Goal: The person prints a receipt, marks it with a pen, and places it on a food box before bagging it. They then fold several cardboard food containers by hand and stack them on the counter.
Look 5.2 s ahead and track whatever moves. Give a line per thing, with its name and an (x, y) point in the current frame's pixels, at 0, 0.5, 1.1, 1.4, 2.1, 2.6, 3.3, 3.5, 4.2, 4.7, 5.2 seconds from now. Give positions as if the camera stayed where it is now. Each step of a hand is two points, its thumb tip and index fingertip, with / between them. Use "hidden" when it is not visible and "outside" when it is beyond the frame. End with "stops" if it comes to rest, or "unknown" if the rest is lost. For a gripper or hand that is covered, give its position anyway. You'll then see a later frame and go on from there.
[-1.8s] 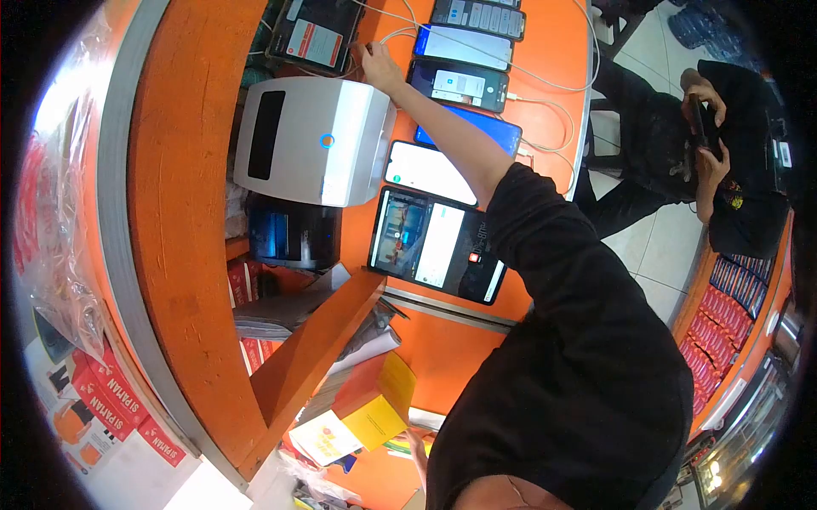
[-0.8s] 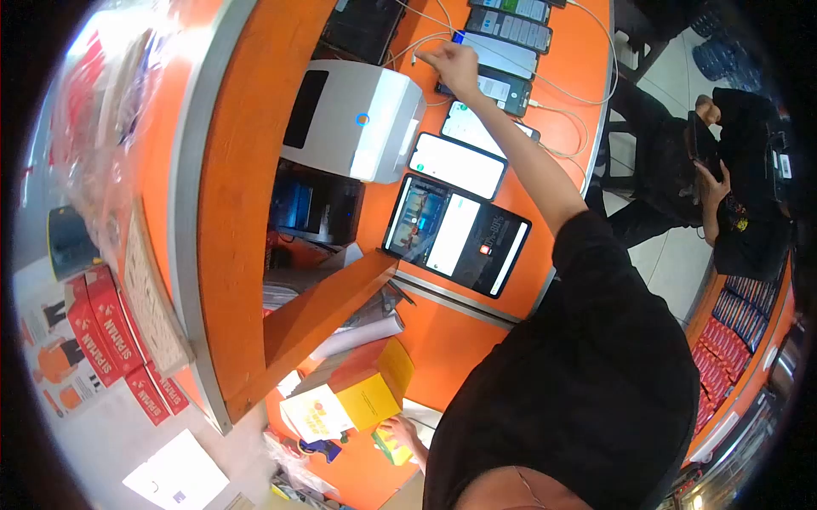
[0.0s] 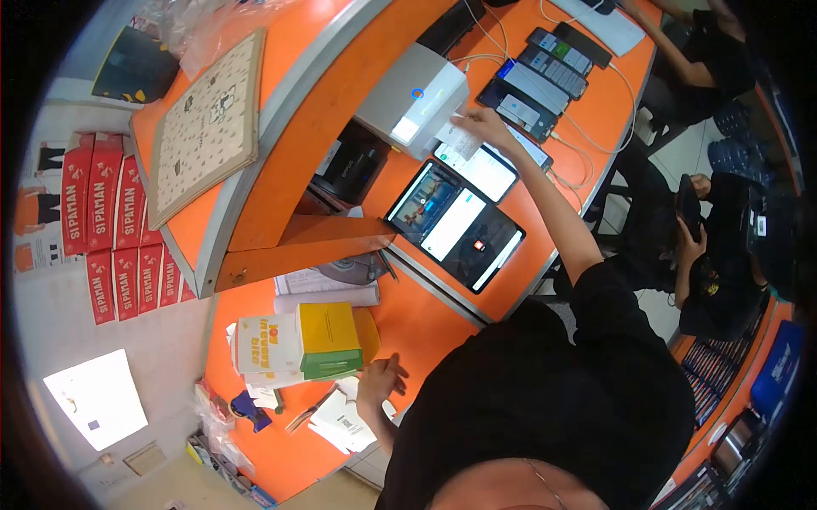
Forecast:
long printed receipt: hidden hidden hidden hidden hidden hidden hidden hidden (456, 223) (395, 473) outside
small white printed label: (458, 138) (461, 136) (461, 137) (461, 136) (470, 138) (474, 138) (398, 181) (400, 179) (423, 191) (383, 463) outside
left hand: (394, 353)/(399, 367) (450, 215)/(450, 210) (436, 130)/(447, 132) (435, 133)/(441, 127) (439, 128)/(442, 125) (456, 127)/(455, 127) (390, 176)/(348, 174) (392, 175)/(348, 175) (426, 220)/(385, 207) (394, 484)/(385, 483) outside
right hand: (453, 119)/(454, 119) (454, 123)/(454, 123) (452, 123)/(450, 119) (451, 125)/(449, 121) (451, 125)/(449, 120) (457, 128)/(452, 123) (327, 167)/(325, 149) (330, 153)/(322, 136) (444, 226)/(430, 185) (415, 470)/(405, 458) outside

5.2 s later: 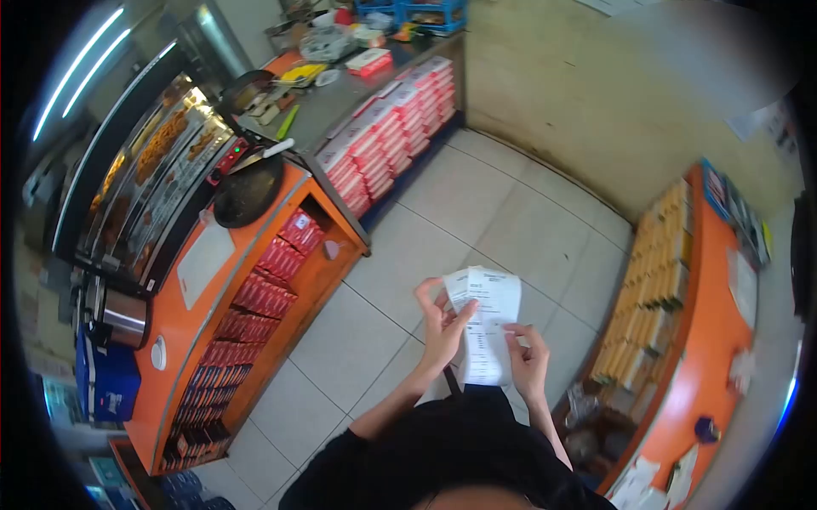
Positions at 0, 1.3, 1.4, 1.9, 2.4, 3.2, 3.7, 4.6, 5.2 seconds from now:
long printed receipt: (490, 325) (324, 89) (323, 91) (326, 85) (334, 88) stops
small white printed label: (457, 288) (305, 96) (304, 98) (315, 91) (324, 95) stops
black pen: hidden (347, 65) (347, 65) (347, 65) (349, 64) (347, 83) (339, 95) stops
left hand: (473, 299)/(444, 274) (332, 95)/(313, 92) (332, 96)/(312, 96) (323, 87)/(316, 90) (342, 91)/(319, 90) (353, 92)/(326, 96) stops
right hand: (511, 331)/(510, 322) (374, 59)/(349, 60) (374, 59)/(347, 61) (359, 49)/(347, 55) (345, 58)/(346, 62) (346, 75)/(343, 79) (339, 90)/(336, 91) stops

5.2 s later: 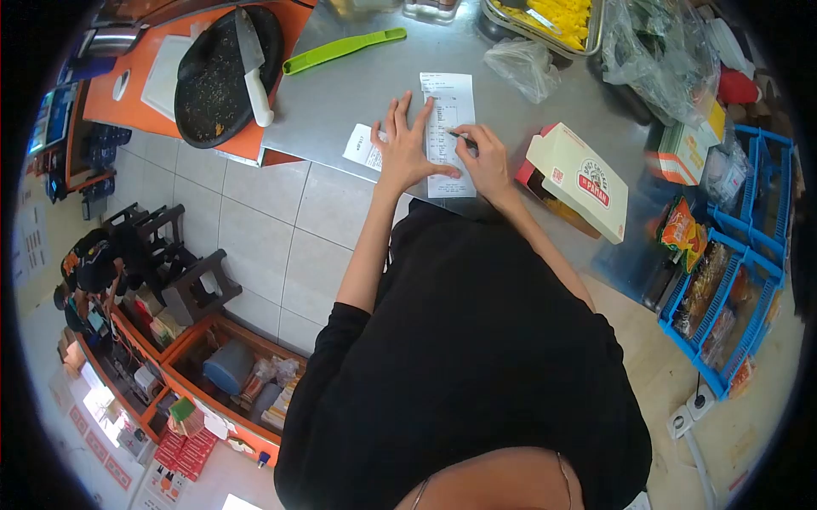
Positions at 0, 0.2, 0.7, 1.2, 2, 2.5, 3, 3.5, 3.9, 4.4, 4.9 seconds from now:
long printed receipt: (448, 134) (450, 133) (450, 133) (450, 133) (463, 121) (483, 132) stops
small white printed label: (364, 147) (364, 147) (364, 147) (364, 147) (364, 147) (364, 147) (364, 147) (364, 147) (364, 147) (448, 168) (526, 267)
cream and red food box: (574, 181) (574, 181) (582, 180) (582, 182) (582, 182) (591, 188) (588, 196) (586, 192) stops
black pen: (462, 136) (477, 165) (575, 85) (463, 144) (524, 211) (628, 239) stops
right hand: (462, 138)/(462, 128) (484, 166)/(480, 158) (587, 94)/(574, 83) (467, 148)/(464, 140) (536, 216)/(539, 207) (628, 228)/(648, 219) (625, 229)/(633, 207) (589, 242)/(603, 224) (435, 130)/(435, 94) (466, 178)/(478, 151) (535, 267)/(537, 258)

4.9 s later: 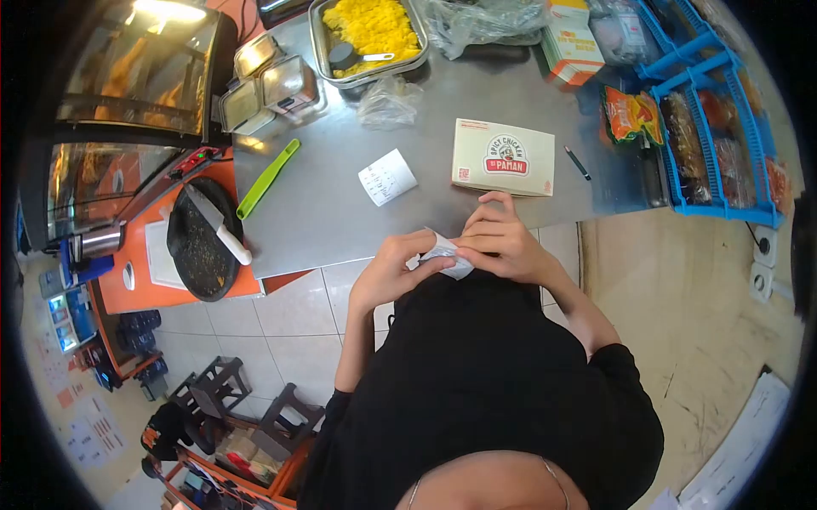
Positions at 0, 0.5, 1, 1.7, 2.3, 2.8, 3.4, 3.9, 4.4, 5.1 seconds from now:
long printed receipt: (387, 177) (387, 177) (387, 177) (387, 177) (387, 177) (387, 177) (383, 176) (380, 404) (482, 503) outside
small white printed label: (446, 256) (428, 226) (464, 236) (450, 259) (525, 209) hidden hidden hidden hidden hidden
cream and red food box: (503, 158) (503, 158) (503, 158) (503, 158) (503, 158) (496, 154) (487, 156) (472, 281) outside outside
white label backing paper: hidden hidden hidden (424, 234) (405, 112) (442, 104) (442, 104) hidden hidden hidden
left hand: (447, 264)/(446, 250) (433, 228)/(435, 214) (451, 242)/(454, 224) (456, 239)/(452, 232) (431, 117)/(423, 102) (480, 186)/(490, 165) (409, 172)/(369, 181) (398, 431)/(375, 437) outside outside
right hand: (462, 251)/(457, 243) (514, 156)/(514, 146) (467, 225)/(464, 208) (469, 246)/(467, 231) (550, 209)/(554, 203) (509, 180)/(513, 151) (500, 186)/(487, 130) (478, 308)/(437, 292) outside outside

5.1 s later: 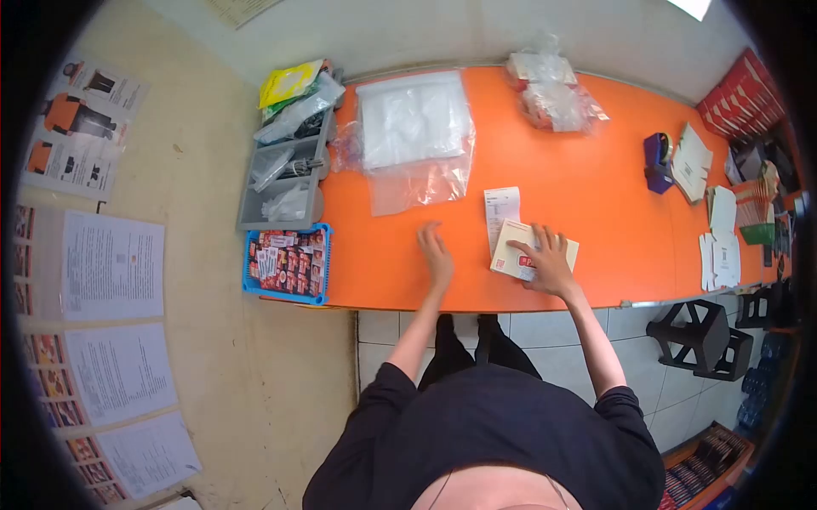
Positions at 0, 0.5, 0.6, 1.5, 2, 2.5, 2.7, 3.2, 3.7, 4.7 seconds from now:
clear plastic carrier bag: (412, 125) (398, 113) (398, 118) (431, 196) (342, 283) (353, 238) (386, 254) (394, 262) (389, 257) (423, 270)
left hand: (446, 230)/(436, 216) (397, 149)/(398, 147) (406, 162)/(404, 159) (427, 162)/(412, 143) (235, 247)/(237, 239) (329, 239)/(326, 233) (405, 273)/(399, 269) (404, 275)/(401, 276) (319, 246)/(331, 250) (381, 273)/(387, 271)
right hand: (526, 281)/(516, 241) (419, 150)/(413, 135) (428, 137)/(426, 127) (557, 205)/(535, 193) (432, 271)/(418, 253) (409, 260)/(411, 249) (401, 279)/(403, 264) (397, 285)/(401, 252) (420, 257)/(412, 247) (451, 279)/(436, 261)

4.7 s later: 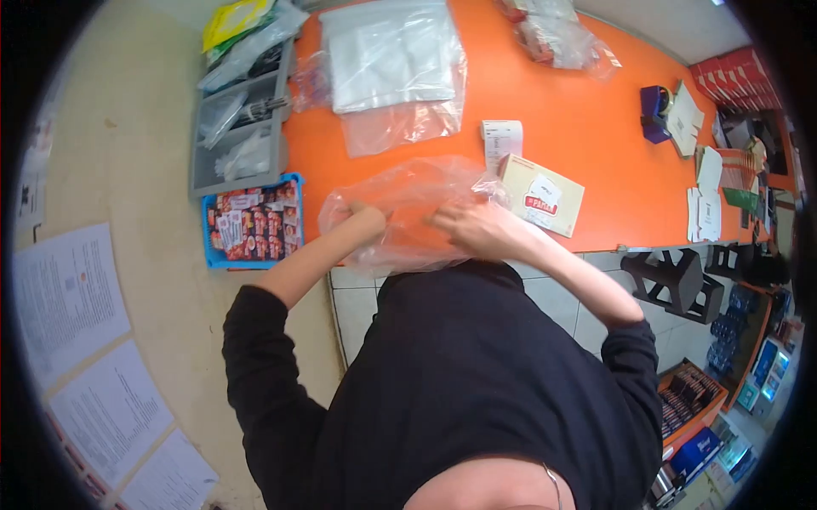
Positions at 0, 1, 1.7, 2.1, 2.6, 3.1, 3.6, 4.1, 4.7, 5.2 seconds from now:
long printed receipt: (502, 142) (502, 142) (502, 142) (502, 142) (502, 142) (502, 142) (502, 142) (478, 137) (375, 270) (389, 224)
cream and red food box: (540, 195) (356, 230) (381, 215) (388, 213) stops
clear plastic carrier bag: (411, 214) (435, 224) (390, 217) (397, 218) (390, 218) (390, 218) (404, 231) (367, 230) (363, 234) (389, 226)
thin clear plastic glove: hidden hidden hidden hidden (225, 160) (201, 53) (342, 238) hidden hidden hidden
small white sticker piece: (545, 190) hidden (376, 210) hidden hidden hidden hidden hidden hidden hidden
left hand: (365, 223)/(370, 220) (317, 239)/(320, 239) (269, 223)/(275, 223) (267, 236)/(265, 207) (230, 177)/(219, 181) (226, 165)/(190, 172) (284, 266)/(266, 263) (271, 261)/(243, 233) (279, 267)/(228, 231) (321, 277)/(260, 226)
right hand: (463, 232)/(443, 211) (398, 271)/(375, 182) (419, 226)/(383, 191) (261, 210)/(281, 184) (226, 143)/(233, 136) (229, 3)/(219, 27) (364, 249)/(352, 243) (416, 160)/(402, 142) (374, 258)/(351, 251) (395, 218)/(399, 203)

